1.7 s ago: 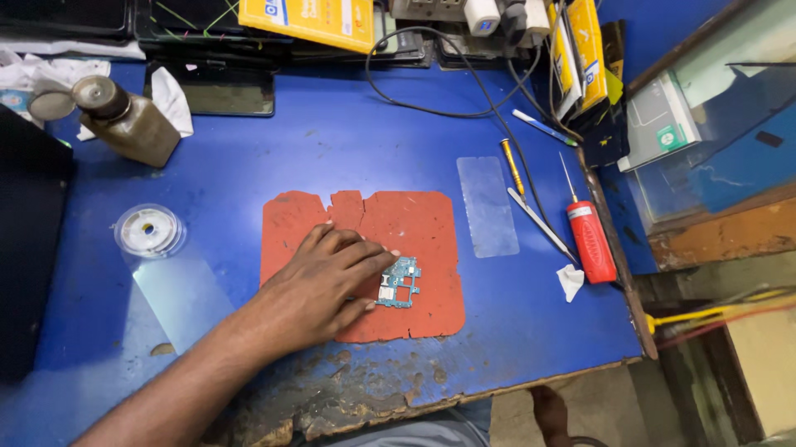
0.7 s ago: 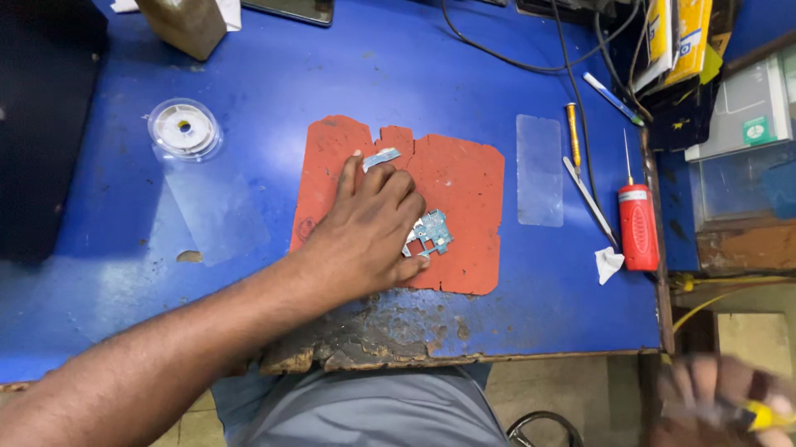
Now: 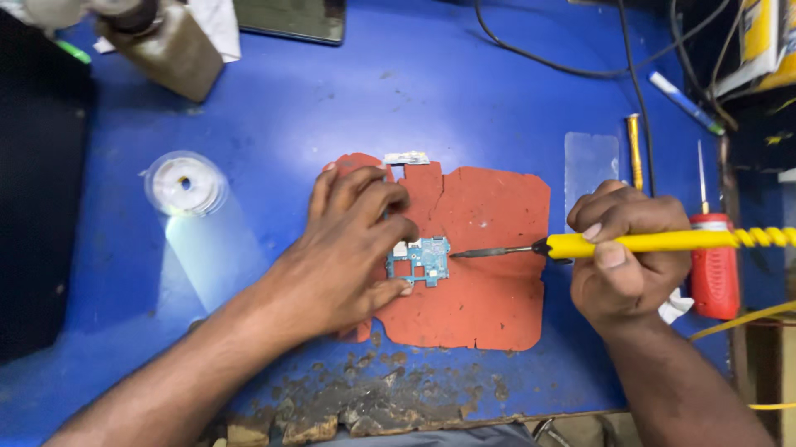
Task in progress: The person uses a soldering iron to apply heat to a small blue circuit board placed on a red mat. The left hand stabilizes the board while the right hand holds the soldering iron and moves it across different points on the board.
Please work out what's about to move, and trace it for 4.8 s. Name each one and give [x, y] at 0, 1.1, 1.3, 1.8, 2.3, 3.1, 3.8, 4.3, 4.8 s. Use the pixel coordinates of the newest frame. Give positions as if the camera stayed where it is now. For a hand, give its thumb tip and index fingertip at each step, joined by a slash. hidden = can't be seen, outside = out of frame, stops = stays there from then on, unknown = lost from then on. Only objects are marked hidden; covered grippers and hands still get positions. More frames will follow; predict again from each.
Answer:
small blue circuit board: [420, 258] [414, 253] [414, 254] [413, 243] stops
yellow soldering iron: [622, 243] [606, 244] [604, 256] [599, 255] [603, 253] [608, 256] stops
left hand: [401, 294]/[410, 236] [399, 293]/[399, 231] [400, 294]/[396, 234] [404, 285]/[396, 226] stops
right hand: [607, 241]/[610, 230] [559, 237]/[562, 232] [564, 239]/[567, 234] [562, 236]/[561, 234] [563, 235]/[562, 233] [561, 242]/[559, 237] stops

